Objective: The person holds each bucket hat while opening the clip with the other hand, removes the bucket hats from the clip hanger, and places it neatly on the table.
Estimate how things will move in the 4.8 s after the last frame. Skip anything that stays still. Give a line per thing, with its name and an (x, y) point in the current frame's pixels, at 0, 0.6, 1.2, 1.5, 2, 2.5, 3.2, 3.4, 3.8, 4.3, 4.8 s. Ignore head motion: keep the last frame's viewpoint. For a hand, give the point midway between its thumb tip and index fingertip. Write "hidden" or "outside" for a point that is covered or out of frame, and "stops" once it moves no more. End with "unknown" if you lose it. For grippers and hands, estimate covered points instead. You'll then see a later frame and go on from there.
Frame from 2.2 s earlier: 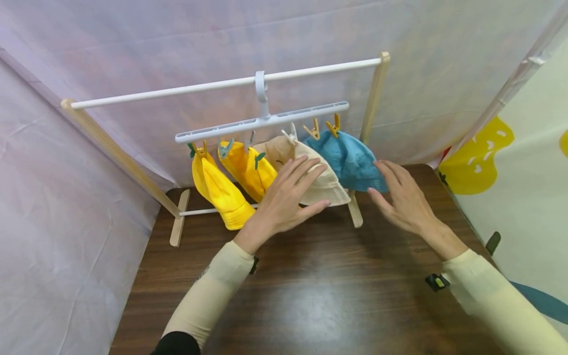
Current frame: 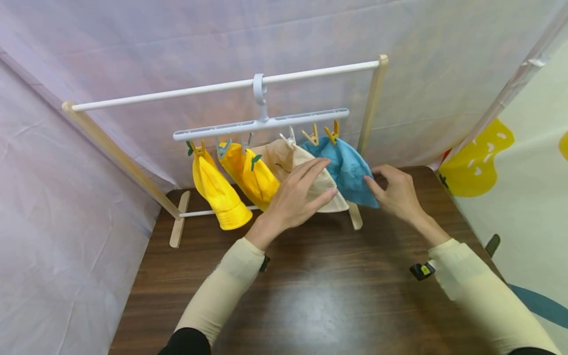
blue bucket hat: (347, 171) (348, 174) (351, 180) (351, 183) (350, 186) (349, 189) (349, 192) (349, 193) (347, 197) (345, 199) (345, 203)
left hand: (339, 176) (340, 169) (339, 160) (339, 155) (339, 148) stops
right hand: (374, 177) (371, 183) (371, 188) (369, 190) (368, 194) (366, 198) (365, 201) (364, 203) (361, 207) (357, 212) (356, 216)

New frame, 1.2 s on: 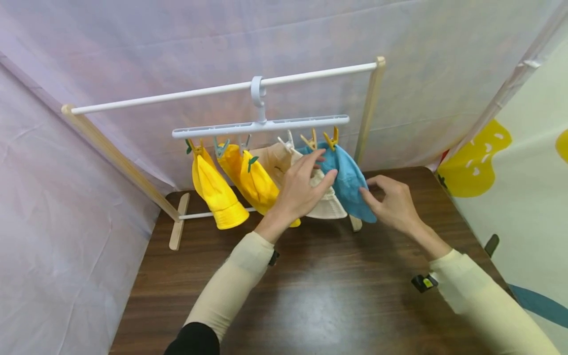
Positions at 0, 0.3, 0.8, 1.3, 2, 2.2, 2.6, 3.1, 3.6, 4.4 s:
blue bucket hat: (349, 180) (349, 184) (348, 187) (347, 190) (347, 192) (347, 194) (346, 197) (343, 200) (343, 204) (343, 206)
left hand: (337, 161) (337, 156) (337, 149) stops
right hand: (369, 189) (367, 191) (366, 195) (364, 198) (363, 202) (362, 204) (360, 208) (356, 212) (355, 217) (356, 217)

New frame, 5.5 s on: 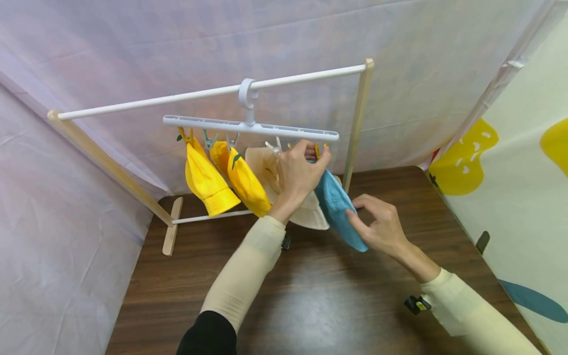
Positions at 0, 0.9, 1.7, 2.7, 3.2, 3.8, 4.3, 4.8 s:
blue bucket hat: (337, 207) (340, 208) (343, 211) (346, 210) (351, 211) (353, 211) (356, 211) (358, 213)
left hand: (329, 150) (330, 150) (330, 151) (330, 143) (334, 148) (325, 148) (302, 152) (267, 148)
right hand: (355, 211) (360, 212) (366, 216) (370, 217) (372, 217) (374, 216) (377, 216) (380, 218)

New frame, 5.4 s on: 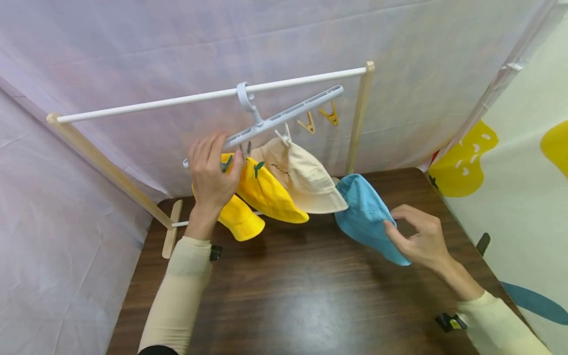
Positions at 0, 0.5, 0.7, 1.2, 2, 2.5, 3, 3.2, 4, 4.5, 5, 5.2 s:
blue bucket hat: (368, 218) (365, 217) (364, 216) (362, 206) (390, 197) (389, 199) (387, 199) (387, 198) (384, 198) (385, 198) stops
right hand: (392, 221) (408, 221) (414, 221) (425, 219) (426, 208) (426, 205) (426, 200) (427, 198) (426, 197) (425, 196) (422, 194) (419, 192)

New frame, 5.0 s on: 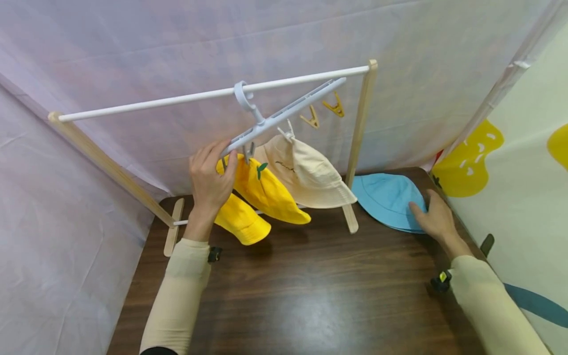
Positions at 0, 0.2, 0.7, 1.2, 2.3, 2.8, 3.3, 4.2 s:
right hand: (425, 194) (422, 193) (414, 189) (397, 188) (358, 180) (345, 173) (334, 167) (326, 165)

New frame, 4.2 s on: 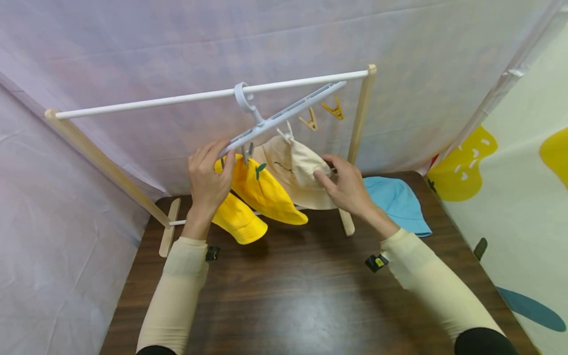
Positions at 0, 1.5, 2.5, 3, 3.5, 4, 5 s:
beige bucket hat: (301, 174) (297, 179) (293, 181) (293, 183) (294, 187) (295, 191) (294, 195)
left hand: (241, 145) (237, 146) (242, 151) (259, 161) (278, 166) (286, 162) (288, 150)
right hand: (324, 167) (320, 178) (318, 180) (316, 182) (314, 185) (313, 188) (310, 191)

